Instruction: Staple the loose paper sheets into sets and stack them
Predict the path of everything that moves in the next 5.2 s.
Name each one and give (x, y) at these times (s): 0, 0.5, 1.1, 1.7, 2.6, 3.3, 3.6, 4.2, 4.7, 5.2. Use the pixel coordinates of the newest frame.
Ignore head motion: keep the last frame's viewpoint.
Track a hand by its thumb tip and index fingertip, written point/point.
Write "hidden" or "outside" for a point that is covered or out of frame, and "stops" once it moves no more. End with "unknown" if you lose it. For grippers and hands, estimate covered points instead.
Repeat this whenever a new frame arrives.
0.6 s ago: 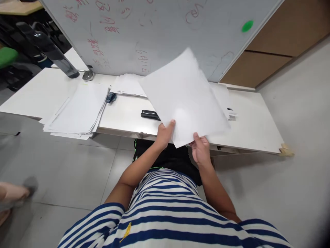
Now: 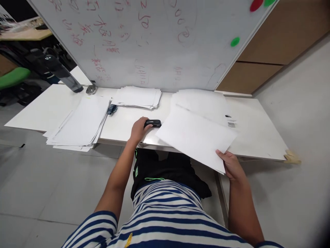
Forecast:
white paper set: (196, 136) (181, 142) (181, 133) (182, 136) stops
blue smartwatch: (112, 110) (112, 110) (112, 110) (112, 110) (112, 110) (112, 110) (112, 110) (112, 110) (114, 106) (121, 110)
left hand: (152, 123)/(150, 119) (152, 124)/(149, 119) (152, 125)/(151, 118) (152, 124)/(151, 118) (149, 121)/(151, 117) (158, 107)/(156, 108) (158, 109)/(156, 108) (141, 104)/(144, 103) (117, 109)/(113, 104) (115, 110)/(114, 112)
right hand: (215, 149)/(214, 148) (204, 148)/(201, 149) (204, 134)/(201, 133) (204, 135)/(201, 134) (207, 135)/(204, 132) stops

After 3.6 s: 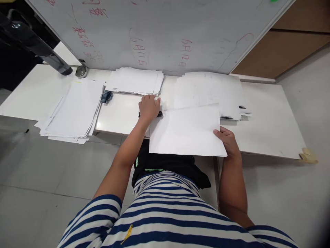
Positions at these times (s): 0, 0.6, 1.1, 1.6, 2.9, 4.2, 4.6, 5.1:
blue smartwatch: (107, 96) (107, 96) (107, 94) (116, 99) (113, 99) (114, 96) (117, 95) (113, 98)
left hand: (159, 99)/(156, 97) (137, 93)/(142, 91) (111, 97)/(106, 92) (109, 99)/(108, 101) (116, 103)/(110, 98) (116, 99)/(110, 96) (116, 100)/(117, 96) (139, 106)/(139, 100)

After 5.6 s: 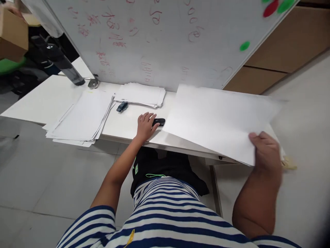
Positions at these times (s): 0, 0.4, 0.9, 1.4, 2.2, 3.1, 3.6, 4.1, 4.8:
white paper set: (160, 126) (132, 114) (107, 115) (91, 116) (84, 115) stops
white paper set: (203, 108) (203, 108) (203, 108) (203, 108) (207, 106) (212, 108) (203, 130) (198, 134) (176, 129)
left hand: (158, 124)/(157, 117) (127, 137)/(127, 131) unknown

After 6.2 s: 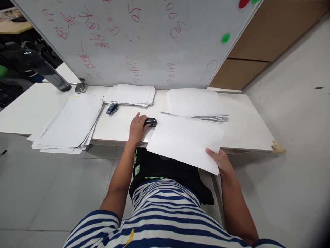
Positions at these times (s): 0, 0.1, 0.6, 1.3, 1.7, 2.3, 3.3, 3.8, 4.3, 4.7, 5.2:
white paper set: (186, 141) (183, 141) (183, 141) (177, 137) (176, 140) (176, 139) (175, 112) (120, 117) (77, 121) (71, 121) (71, 121)
left hand: (149, 124)/(148, 118) (149, 124)/(148, 118) (149, 124)/(148, 118) (154, 112)/(153, 110) (156, 111)/(151, 109) (153, 107)/(152, 110) (137, 136)/(153, 125) unknown
right hand: (205, 149)/(205, 148) (202, 149)/(202, 148) (202, 147)/(202, 146) (198, 132)/(197, 125) (196, 134)/(195, 135) (197, 133)/(195, 133) (184, 145)/(180, 140) (169, 133)/(170, 124) (175, 131)/(174, 126) (176, 131)/(175, 125) (181, 118)/(181, 113)

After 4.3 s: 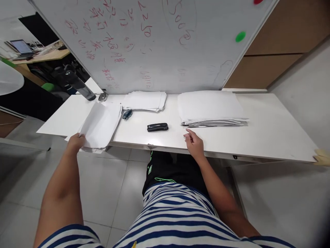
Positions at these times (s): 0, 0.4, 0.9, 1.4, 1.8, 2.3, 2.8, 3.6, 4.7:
printed sheets with black border: (211, 107) (211, 107) (211, 107) (211, 107) (212, 103) (211, 104) (196, 115) (183, 125) (211, 114)
small printed paper slip: hidden hidden hidden hidden hidden hidden hidden (167, 169) (179, 170)
left hand: (89, 130)/(85, 135) (91, 127)/(78, 124) (175, 127)/(173, 118) (188, 127)/(187, 118) (188, 128)/(189, 118) (188, 127)/(189, 119) (176, 120)/(172, 111) (157, 134)/(153, 127) (166, 175)/(173, 171)
right hand: (187, 135)/(186, 129) (188, 135)/(187, 129) (193, 122)/(193, 116) (194, 119)/(199, 110) (198, 117)/(205, 108) (207, 115)/(204, 110) (213, 123)/(212, 125) (198, 128)/(197, 128) (225, 129)/(223, 127)

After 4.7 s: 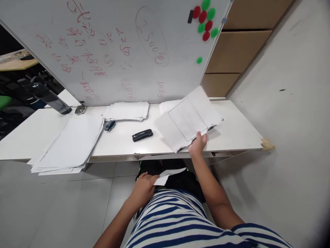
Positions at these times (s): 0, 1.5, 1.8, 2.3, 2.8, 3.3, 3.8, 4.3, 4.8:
printed sheets with black border: (188, 119) (187, 111) (187, 111) (187, 111) (191, 105) (202, 103) (192, 101) (186, 106) (170, 118)
small printed paper slip: (168, 176) (154, 114) (154, 114) (154, 114) (154, 114) (154, 114) hidden hidden hidden
left hand: (155, 183)/(162, 178) (185, 122)/(182, 122) (185, 126)/(182, 122) (184, 129)/(182, 122) (188, 133)/(185, 119) (184, 123)/(179, 110) (168, 108)/(164, 105) (166, 121)/(166, 117) (154, 128)/(154, 126)
right hand: (200, 131)/(199, 130) (216, 118)/(217, 117) (216, 119)/(217, 118) (216, 120)/(215, 118) (218, 110)/(215, 111) (207, 111)/(207, 111) (210, 115)/(213, 119) (199, 121)/(196, 125) (184, 127)/(183, 128)

